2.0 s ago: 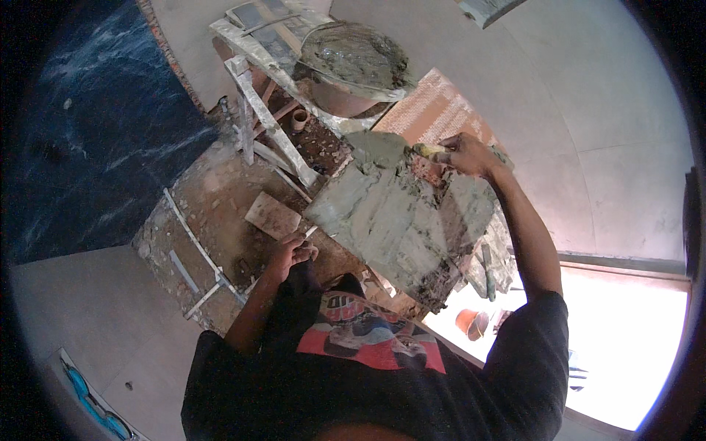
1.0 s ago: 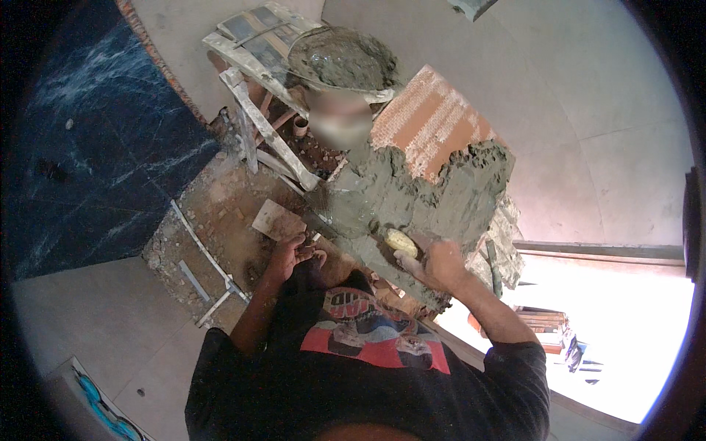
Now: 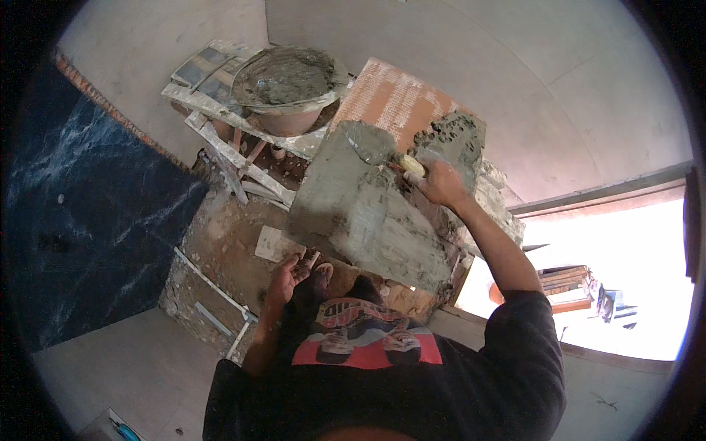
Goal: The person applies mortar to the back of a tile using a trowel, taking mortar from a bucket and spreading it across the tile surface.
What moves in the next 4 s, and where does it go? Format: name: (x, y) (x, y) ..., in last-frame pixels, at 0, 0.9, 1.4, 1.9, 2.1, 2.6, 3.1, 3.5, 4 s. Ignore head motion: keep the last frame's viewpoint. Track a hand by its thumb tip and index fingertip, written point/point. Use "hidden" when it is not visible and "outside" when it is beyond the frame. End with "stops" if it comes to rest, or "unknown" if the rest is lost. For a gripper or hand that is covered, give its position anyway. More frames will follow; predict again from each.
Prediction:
mortar trowel with yellow handle: (390, 158) (434, 245) (430, 182) (431, 171) (447, 188) (489, 167) (469, 239) (473, 258) (485, 165)
left hand: (296, 257)/(301, 255) (357, 268)/(362, 256) (361, 274)/(364, 258) (358, 272)/(356, 267) (359, 274)/(358, 262) (356, 281)/(360, 273) (355, 284)/(358, 270) (359, 283)/(362, 271) (345, 297)/(347, 284)
right hand: (412, 176)/(419, 166) (462, 266)/(455, 238) (459, 202)/(456, 182) (450, 191)/(452, 181) (471, 206)/(469, 200) (509, 184)/(503, 192) (501, 246)/(494, 248) (496, 274)/(495, 252) (503, 189)/(507, 177)

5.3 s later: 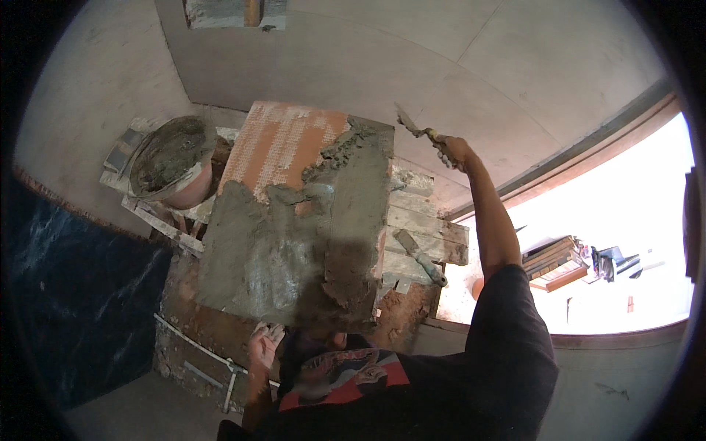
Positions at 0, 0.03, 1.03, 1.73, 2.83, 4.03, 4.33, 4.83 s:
mortar trowel with yellow handle: (419, 130) (416, 132) (408, 155) (425, 173) (375, 155) (363, 211) (324, 219) (335, 210)
left hand: (264, 329)/(265, 324) (264, 328)/(266, 323) (270, 324)/(272, 318) (270, 324)/(274, 318) (241, 319)/(248, 313) (238, 308)/(245, 304) (243, 313)/(248, 307) (236, 305)/(244, 300)
right hand: (435, 136)/(437, 150) (434, 140)/(435, 152) (432, 174)/(431, 181) (441, 197)/(440, 201) (392, 170)/(399, 179) (366, 237)/(378, 248) (330, 255)/(343, 254) (362, 240)/(374, 232)

